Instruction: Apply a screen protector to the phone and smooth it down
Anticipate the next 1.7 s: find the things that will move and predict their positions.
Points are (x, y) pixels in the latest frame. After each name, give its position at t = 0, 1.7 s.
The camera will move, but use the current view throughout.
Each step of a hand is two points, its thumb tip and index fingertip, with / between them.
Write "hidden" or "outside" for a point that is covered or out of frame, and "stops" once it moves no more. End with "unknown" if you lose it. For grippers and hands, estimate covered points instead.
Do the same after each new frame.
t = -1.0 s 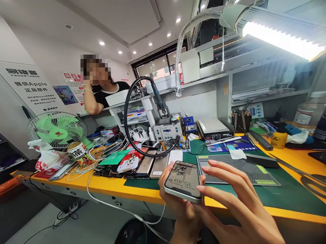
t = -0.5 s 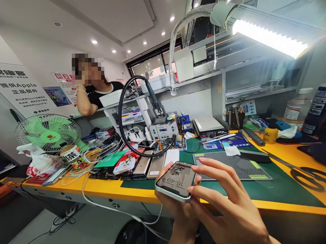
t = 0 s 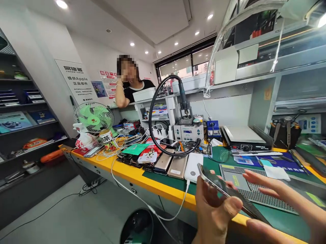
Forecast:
white-edged smartphone: (229, 193) (250, 188)
red and white screen protector package: (150, 154) (147, 162)
left hand: (240, 202)/(222, 178) (141, 164)/(135, 161)
right hand: (241, 207)/(243, 187) (249, 200)/(254, 184)

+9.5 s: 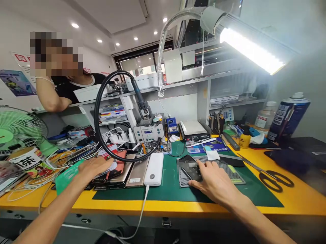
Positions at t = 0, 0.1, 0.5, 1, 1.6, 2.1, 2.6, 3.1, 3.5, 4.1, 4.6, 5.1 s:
white-edged smartphone: (192, 170) (190, 169) (188, 169) (127, 143) outside outside outside outside outside outside outside outside
right hand: (194, 178)/(196, 163) (194, 178)/(195, 163) (196, 177)/(191, 160) (150, 149)/(137, 138) outside outside outside outside outside outside outside outside

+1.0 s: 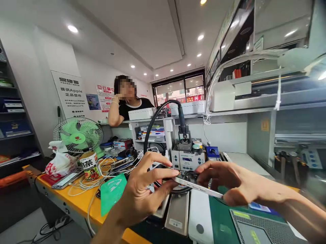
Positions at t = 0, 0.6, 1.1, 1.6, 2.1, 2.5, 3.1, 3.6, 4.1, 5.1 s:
white-edged smartphone: (196, 185) (96, 94) (35, 81) (60, 92) (82, 93) (82, 89) (81, 93) (80, 101) (84, 94) (84, 92)
left hand: (169, 180)/(178, 174) (93, 89)/(105, 98) (46, 81)/(54, 89) (66, 91)/(64, 94) (69, 89)/(79, 94) (72, 87)/(79, 90) (70, 93)/(79, 98) (70, 96)/(83, 100) (71, 95)/(83, 100) (75, 93)/(83, 98)
right hand: (226, 203)/(199, 177) (87, 89)/(102, 104) (79, 79)/(74, 84) (85, 92)/(82, 98) (98, 94)/(97, 98) (98, 93)/(91, 89) (95, 91)/(89, 89) (99, 88)/(99, 92) (98, 91)/(97, 93) (99, 94)/(99, 92)

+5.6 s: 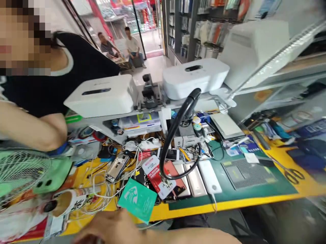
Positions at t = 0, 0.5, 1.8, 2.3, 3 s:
right hand: outside (141, 200)/(140, 195) outside outside outside/(21, 99)

